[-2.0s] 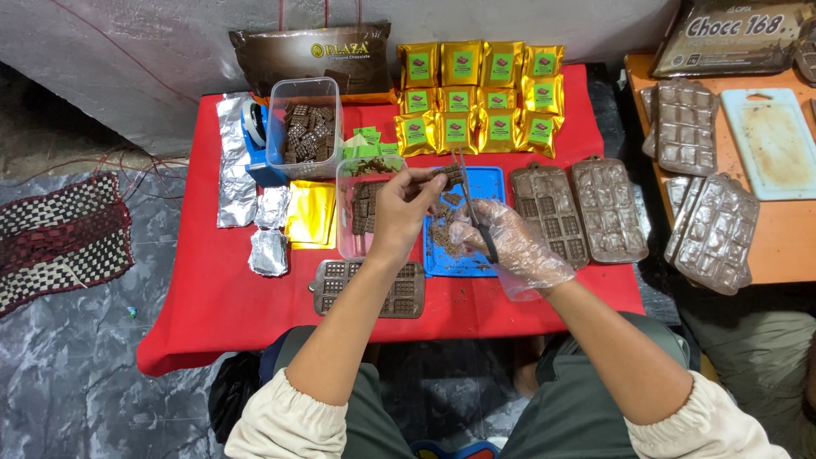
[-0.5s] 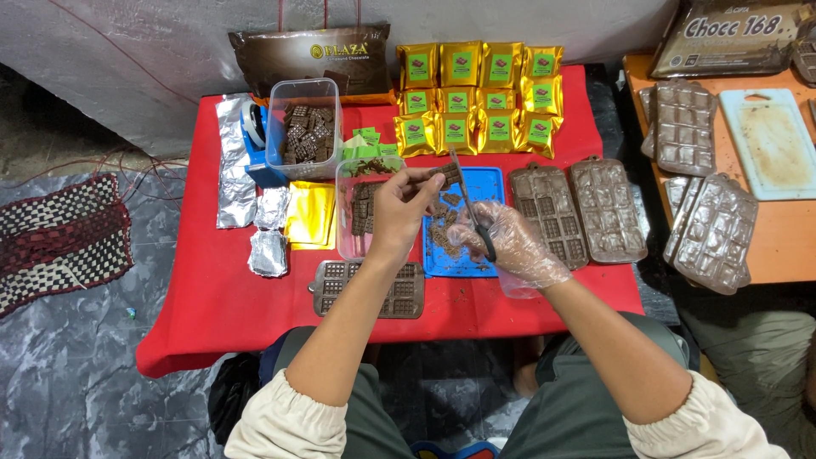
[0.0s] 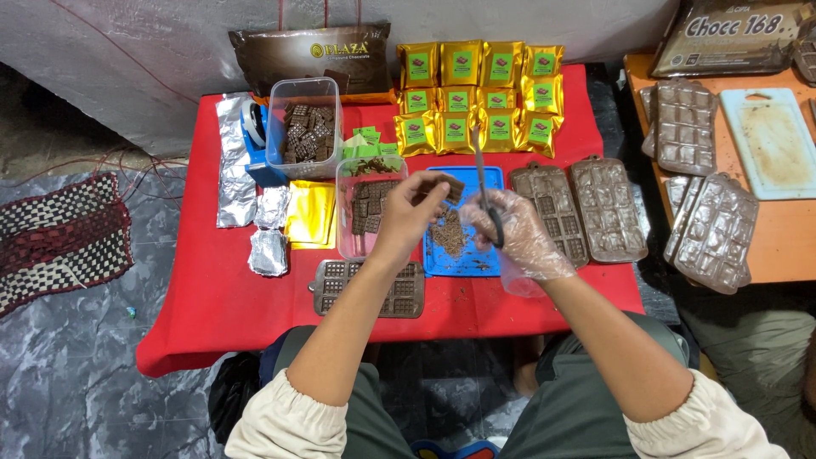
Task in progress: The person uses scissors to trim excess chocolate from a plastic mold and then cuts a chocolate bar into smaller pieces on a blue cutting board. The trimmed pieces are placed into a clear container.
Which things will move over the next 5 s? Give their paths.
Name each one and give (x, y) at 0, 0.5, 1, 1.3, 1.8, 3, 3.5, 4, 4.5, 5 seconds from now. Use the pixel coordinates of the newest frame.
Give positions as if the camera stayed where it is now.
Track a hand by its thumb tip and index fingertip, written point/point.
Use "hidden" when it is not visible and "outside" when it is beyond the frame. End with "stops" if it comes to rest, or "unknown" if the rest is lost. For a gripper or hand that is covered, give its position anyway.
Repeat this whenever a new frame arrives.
black-handled scissors: (486, 198) (498, 191) (471, 215) (473, 216) (472, 216) (476, 211) (502, 187) (513, 183) (502, 187) (500, 189)
small chocolate bar: (444, 187) (453, 190) (445, 174) (444, 174) (445, 173) (443, 176) (458, 200) (470, 196) (454, 177) (464, 194)
left hand: (446, 187)/(447, 178) (456, 194)/(454, 188) (444, 179)/(439, 171) (443, 179)/(437, 170) (444, 179)/(437, 172) (443, 178)/(438, 170) (464, 199)/(466, 191) (463, 209)/(464, 192) (446, 182)/(447, 175) (467, 197)/(470, 191)
right hand: (461, 209)/(469, 210) (472, 195)/(476, 201) (441, 229)/(449, 229) (442, 231)/(451, 232) (444, 234)/(457, 235) (449, 231)/(465, 229) (473, 190)/(479, 195) (488, 189)/(493, 187) (473, 194)/(479, 195) (474, 197)/(474, 198)

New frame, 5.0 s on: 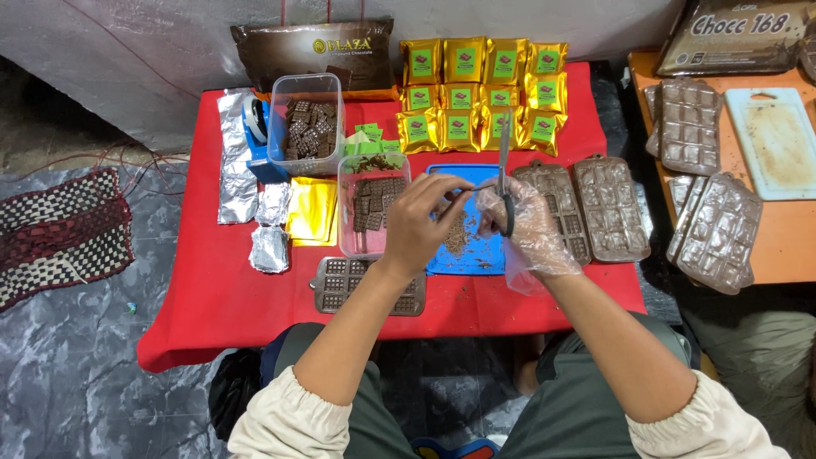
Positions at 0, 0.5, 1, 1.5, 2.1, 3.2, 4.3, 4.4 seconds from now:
black-handled scissors: (502, 186) (499, 186) (494, 191) (475, 210) stops
small chocolate bar: (467, 191) (469, 189) (465, 184) (446, 168) stops
left hand: (470, 194)/(473, 188) (470, 195)/(471, 189) (463, 187)/(463, 181) (434, 170)/(431, 166) stops
right hand: (476, 194)/(476, 195) (470, 198)/(477, 196) (458, 206)/(470, 201) (444, 225)/(449, 220) (449, 224)/(453, 219) (449, 224)/(458, 223) stops

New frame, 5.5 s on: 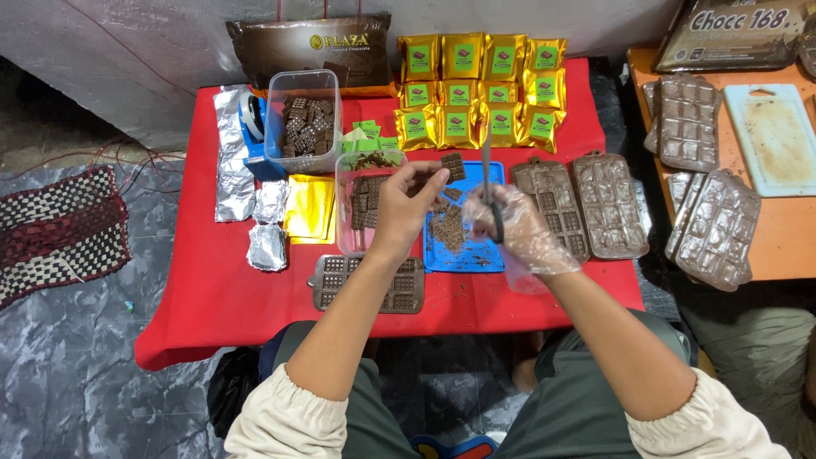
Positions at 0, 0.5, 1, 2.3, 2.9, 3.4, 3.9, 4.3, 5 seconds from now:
black-handled scissors: (488, 194) (475, 209) (476, 210) (480, 207) (530, 206) (536, 205) (524, 221) (499, 229) (489, 236)
small chocolate bar: (451, 167) (451, 165) (451, 166) (376, 187) hidden hidden hidden hidden hidden
left hand: (448, 173)/(444, 168) (444, 171)/(441, 167) (446, 173)/(443, 170) (396, 192)/(393, 186) (383, 235)/(381, 242) (378, 224)/(378, 226) (457, 211)/(467, 204) (461, 241)/(462, 237) (462, 247)/(458, 236)
right hand: (458, 209)/(466, 201) (442, 221)/(450, 223) (443, 220)/(452, 226) (460, 233)/(475, 217) (519, 232)/(531, 225) (527, 232)/(537, 221) (521, 240)/(513, 228) (497, 252)/(503, 246) (552, 213)/(557, 199)

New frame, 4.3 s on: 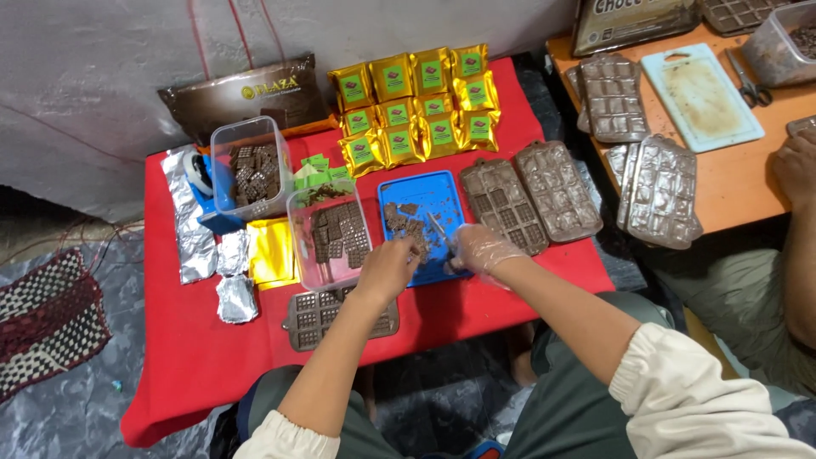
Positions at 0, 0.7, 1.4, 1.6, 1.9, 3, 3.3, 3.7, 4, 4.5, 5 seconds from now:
brown silicone chocolate mold: (502, 209) (502, 209) (496, 209) (496, 210) (488, 211) (433, 219) (417, 212) (387, 182) (374, 185) (370, 191) (405, 198)
left hand: (417, 262)/(418, 257) (419, 267)/(414, 257) (420, 267)/(413, 255) (420, 266)/(411, 254) (419, 266)/(411, 254) (414, 217)/(421, 223) (388, 199)/(395, 211) (381, 199)/(387, 221) (390, 199)/(396, 213) stops
right hand: (453, 265)/(458, 258) (497, 217)/(500, 202) (500, 207)/(502, 203) (498, 203)/(507, 188) (493, 208)/(506, 198) (433, 194)/(430, 181) (434, 179)/(439, 172) (404, 210)/(408, 195) (393, 215)/(397, 195) (411, 196)/(408, 185) (437, 165)/(437, 165)

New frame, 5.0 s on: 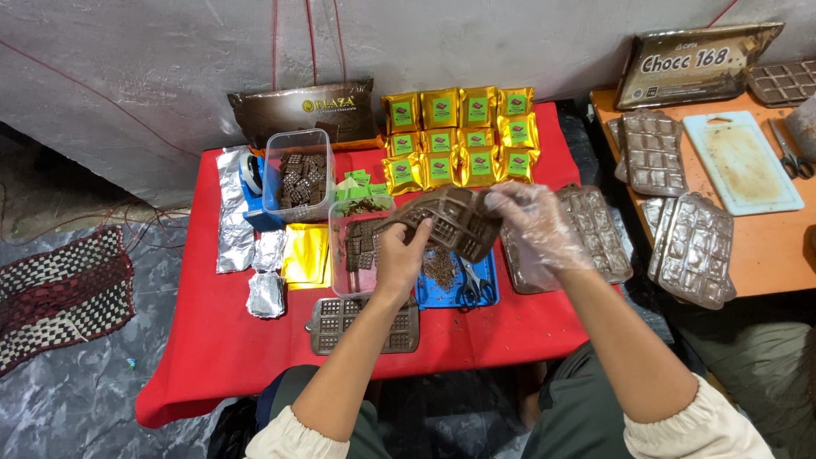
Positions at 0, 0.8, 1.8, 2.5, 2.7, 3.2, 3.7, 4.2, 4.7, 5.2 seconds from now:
black-handled scissors: (472, 279) (472, 279) (472, 279) (472, 279) (472, 279) (463, 267) (471, 267) (486, 221) (494, 199) (495, 204)
small chocolate bar: hidden hidden hidden (444, 236) (438, 232) (438, 231) (435, 224) (439, 217) (460, 230) (460, 229)
brown silicone chocolate mold: (446, 221) (517, 239) (525, 236) stops
left hand: (428, 224)/(430, 235) (463, 256)/(461, 252) (457, 259)/(456, 250) (441, 239)/(440, 233) (438, 233)/(437, 228) (440, 230)/(435, 226) (431, 226)/(433, 225) (437, 224)/(433, 217) (454, 232)/(450, 226) (453, 232)/(450, 225)
right hand: (482, 193)/(480, 193) (512, 222)/(509, 213) (531, 228)/(536, 234) (450, 234)/(453, 238) (461, 256)/(465, 253) (471, 286)/(475, 281) (471, 288)/(485, 283) (468, 247)/(472, 226) (470, 226)/(476, 199) (471, 227)/(477, 204)

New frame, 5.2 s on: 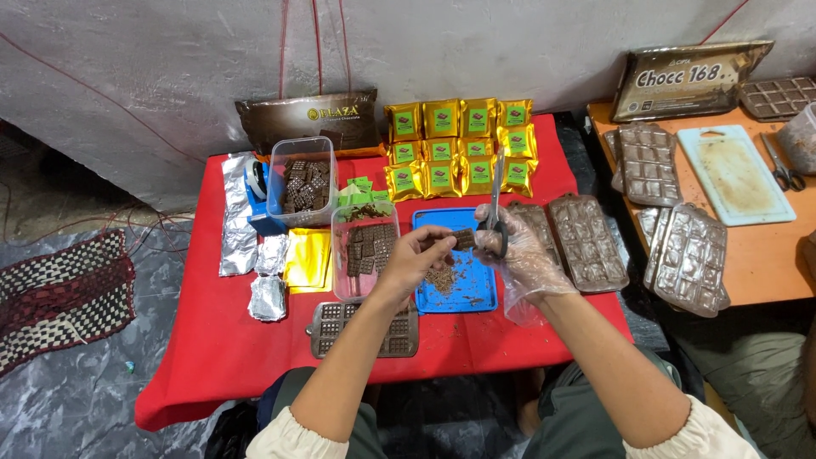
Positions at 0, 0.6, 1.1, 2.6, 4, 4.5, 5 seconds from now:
black-handled scissors: (495, 215) (472, 236) (459, 253) (461, 252) (485, 227) (481, 230) (457, 257)
small chocolate bar: (460, 240) (428, 216) (433, 219) (436, 219) (443, 234) (448, 233) (429, 218)
left hand: (453, 242)/(450, 235) (419, 217)/(419, 214) (425, 222)/(422, 215) (428, 222)/(422, 216) (443, 236)/(444, 224) (450, 238)/(447, 231) (427, 221)/(423, 216)
right hand: (471, 238)/(477, 215) (442, 257)/(452, 254) (433, 270)/(439, 270) (434, 270)/(446, 269) (460, 235)/(463, 230) (458, 237)/(465, 239) (432, 274)/(442, 279)

